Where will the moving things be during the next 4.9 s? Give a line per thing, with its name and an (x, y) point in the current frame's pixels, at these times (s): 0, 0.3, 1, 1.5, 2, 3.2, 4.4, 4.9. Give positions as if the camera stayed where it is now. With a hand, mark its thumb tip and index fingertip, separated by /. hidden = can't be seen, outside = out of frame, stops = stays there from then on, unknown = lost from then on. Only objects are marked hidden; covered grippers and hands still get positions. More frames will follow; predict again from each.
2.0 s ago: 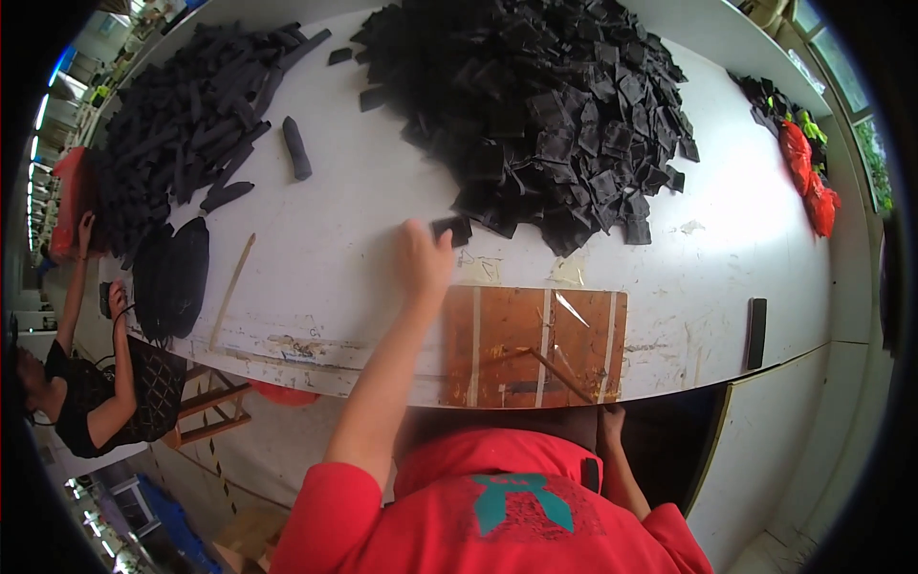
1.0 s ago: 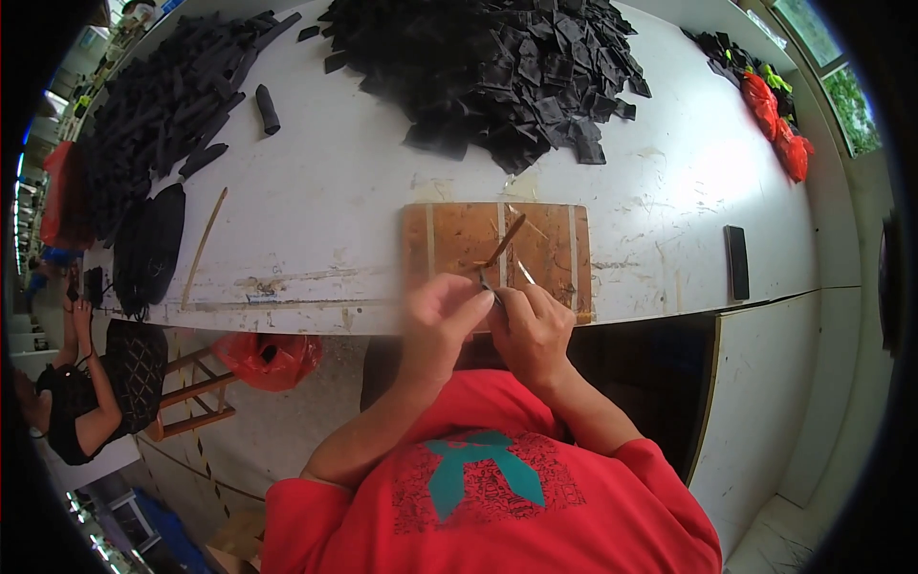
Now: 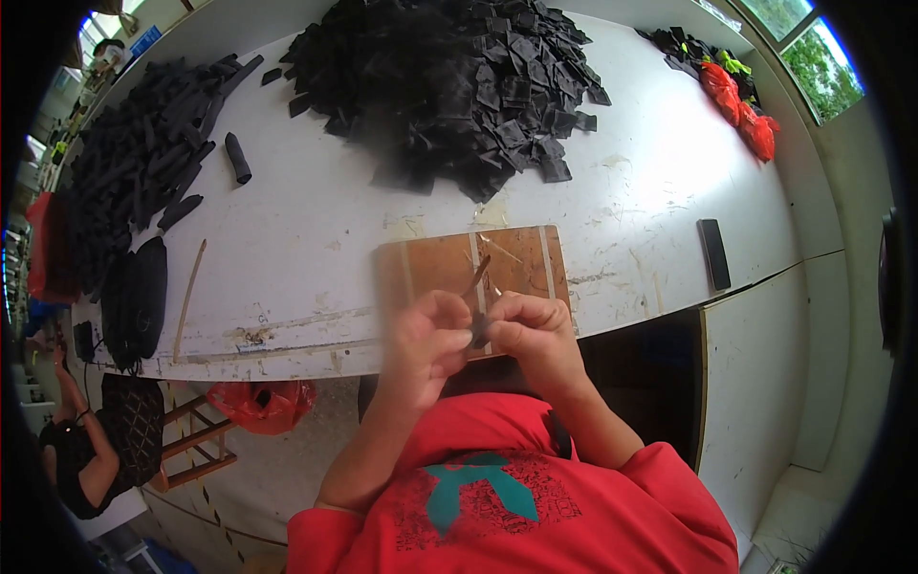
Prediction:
small black fabric pouch: (479, 331) (487, 314) (478, 273) (467, 265) (489, 263) (643, 174) (627, 233) (627, 233)
bunch of black fabric pieces: hidden hidden hidden hidden hidden (453, 158) (422, 227) (398, 232)
left hand: (463, 334)/(459, 308) (467, 306)/(470, 281) (462, 258)/(444, 218) (439, 260)/(448, 249) (473, 265)/(476, 253) (485, 186)/(478, 147) (390, 219)/(391, 195) (378, 149)/(366, 151)
right hand: (491, 329)/(488, 331) (503, 302)/(497, 324) (495, 237)/(497, 221) (473, 290)/(482, 252) (483, 283)/(484, 255) (642, 188)/(632, 209) (638, 246)/(643, 246) (552, 336)/(551, 330)

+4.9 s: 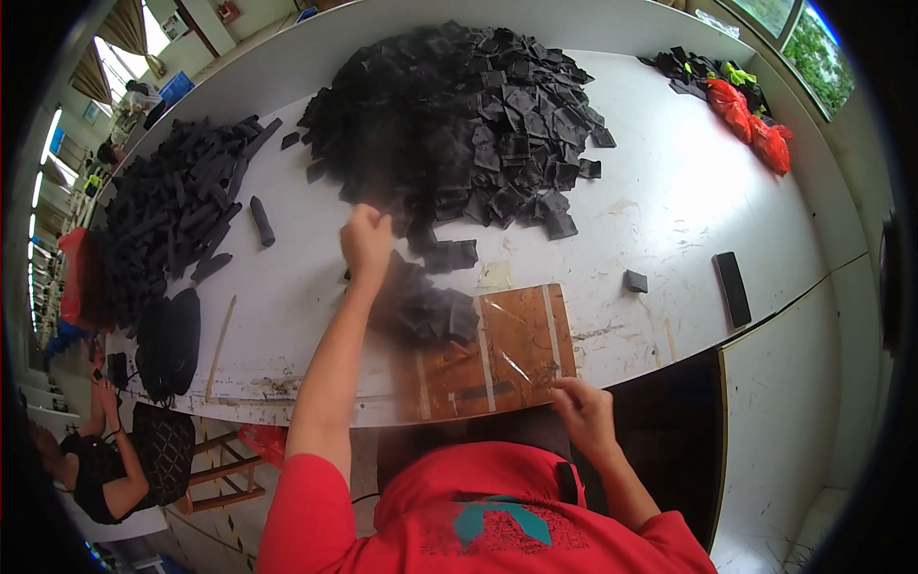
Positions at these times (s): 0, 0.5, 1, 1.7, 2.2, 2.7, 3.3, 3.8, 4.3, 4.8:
small black fabric pouch: hidden (437, 403) (466, 414) (461, 402) (457, 393) (454, 355) (438, 341) (443, 342) (623, 227) (633, 283)
left hand: (387, 217)/(376, 219) (438, 422)/(425, 390) (444, 419)/(448, 410) (446, 397)/(441, 392) (450, 383)/(437, 366) (439, 342)/(446, 324) (394, 327)/(407, 327) (442, 345)/(443, 328) (430, 226)/(410, 225) (409, 238)/(408, 239)
right hand: (555, 393)/(556, 386) (452, 396)/(451, 396) (479, 397)/(478, 401) (465, 402)/(465, 392) (473, 385)/(473, 394) (453, 322)/(452, 339) (450, 364)/(464, 332) (466, 351)/(469, 341) (631, 238)/(624, 249) (542, 348)/(541, 344)

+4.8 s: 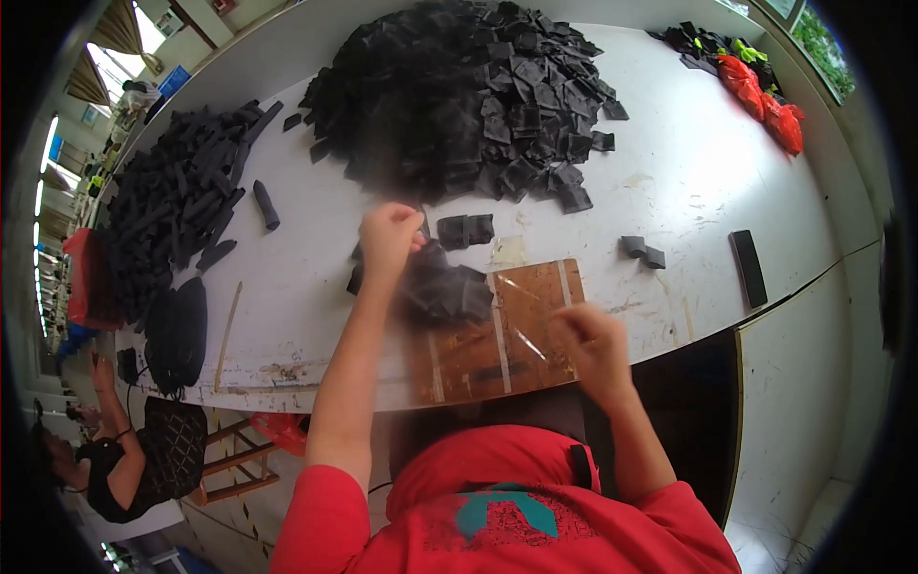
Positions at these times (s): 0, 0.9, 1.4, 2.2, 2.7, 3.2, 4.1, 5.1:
small black fabric pouch: (423, 225) (478, 380) (477, 383) (466, 364) (473, 360) (477, 336) (456, 326) (636, 263)
left hand: (418, 214)/(417, 216) (451, 381)/(455, 376) (452, 378)/(458, 376) (457, 362)/(449, 356) (460, 361)/(453, 343) (449, 319)/(458, 304) (424, 332)/(428, 319) (457, 226)/(455, 226)
right hand: (560, 326)/(558, 322) (476, 360)/(471, 370) (471, 365)/(466, 376) (478, 376)/(472, 362) (483, 351)/(478, 364) (469, 299)/(471, 326) (485, 337)/(480, 316) (643, 269)/(654, 275)

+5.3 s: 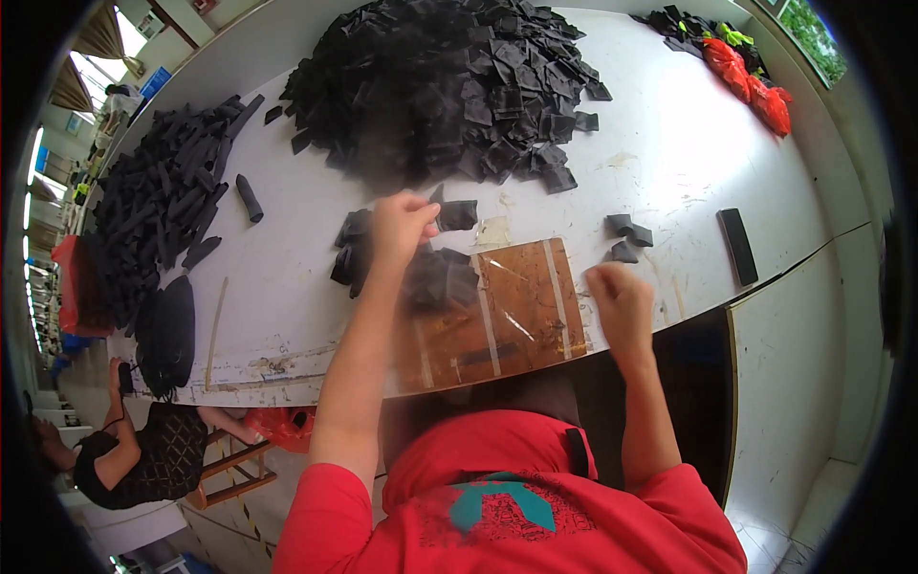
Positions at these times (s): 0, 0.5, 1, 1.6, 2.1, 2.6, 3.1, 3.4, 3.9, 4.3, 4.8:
small black fabric pouch: (435, 199) (420, 350) (431, 335) (428, 330) (473, 375) (449, 352) (447, 355) (450, 354) (455, 355) (468, 359) (524, 350)
left hand: (435, 208)/(430, 208) (427, 361)/(425, 352) (442, 353)/(439, 343) (415, 335)/(409, 324) (438, 371)/(441, 336) (438, 350)/(433, 336) (435, 358)/(428, 346) (438, 357)/(432, 345) (441, 357)/(437, 344) (455, 360)/(451, 348) (512, 364)/(505, 342)
right hand: (593, 275)/(594, 279) (424, 380)/(431, 347) (462, 349)/(450, 331) (444, 356)/(452, 340) (477, 387)/(492, 385) (566, 320)/(567, 320) (582, 303)/(583, 302) (559, 351)/(560, 348) (560, 368)/(564, 364) (576, 377)/(579, 377) (526, 369)/(539, 346)

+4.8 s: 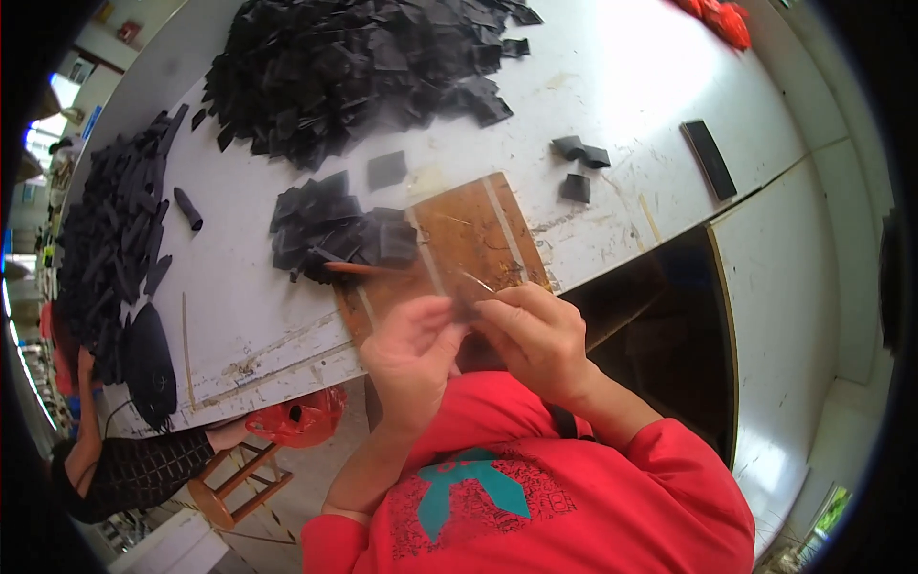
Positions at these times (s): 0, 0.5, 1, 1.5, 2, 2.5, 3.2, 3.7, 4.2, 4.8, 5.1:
small black fabric pouch: (465, 306) (419, 313) (410, 317) (364, 291) (370, 270) (336, 267) (504, 117) (604, 227) hidden hidden hidden
left hand: (458, 323)/(446, 300) (418, 330)/(401, 310) (403, 338)/(387, 314) (334, 284)/(344, 277) (353, 269)/(326, 226) (290, 287)/(301, 267) (319, 281)/(318, 266) (352, 296)/(350, 286) (365, 260)/(358, 246) (373, 337)/(378, 328) (384, 335)/(386, 324)
right hand: (476, 326)/(482, 298) (441, 332)/(435, 317) (433, 307)/(419, 288) (357, 275)/(387, 296) (380, 214)/(379, 201) (368, 272)/(366, 251) (526, 153)/(526, 143) (602, 240)/(602, 233) (612, 298)/(611, 285) (399, 305)/(391, 316) (416, 302)/(404, 310)

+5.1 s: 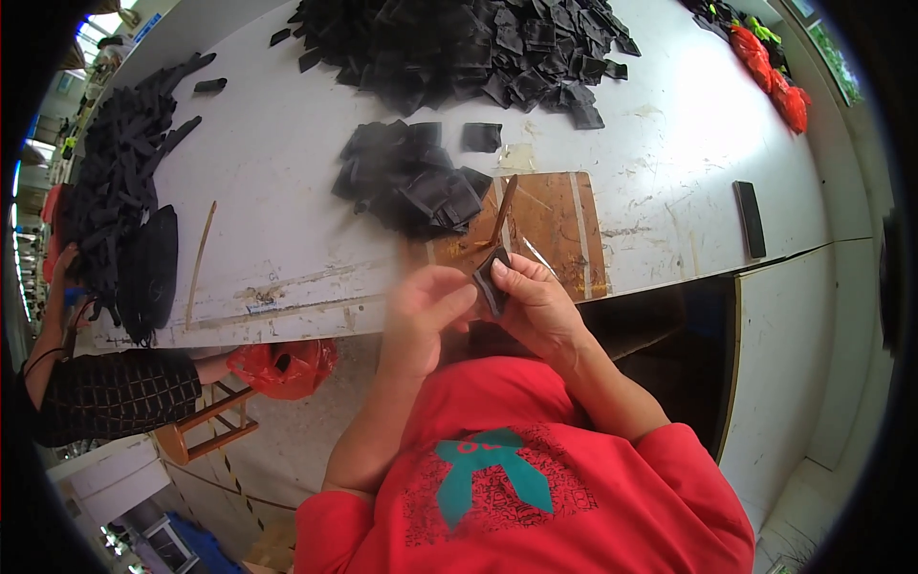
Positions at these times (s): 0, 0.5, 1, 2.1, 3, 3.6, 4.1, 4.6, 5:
small black fabric pouch: (491, 281) (488, 275) (493, 260) (487, 202) (469, 194) (469, 191) (609, 193) hidden hidden
small black fabric pouch: hidden hidden hidden hidden hidden hidden hidden (450, 217) (498, 293)
left hand: (461, 287)/(461, 278) (473, 280)/(473, 278) (475, 272)/(459, 244) (444, 188)/(471, 175) (424, 203)/(434, 181) (501, 193)/(503, 170) (478, 208)/(466, 199) (426, 234)/(440, 220) (467, 305)/(461, 270)
right hand: (500, 262)/(485, 268) (512, 265)/(524, 246) (507, 269)/(507, 256) (498, 160)/(495, 199) (510, 211)/(514, 189) (514, 215)/(529, 202) (629, 216)/(647, 233) (577, 321)/(583, 332) (503, 271)/(493, 255)

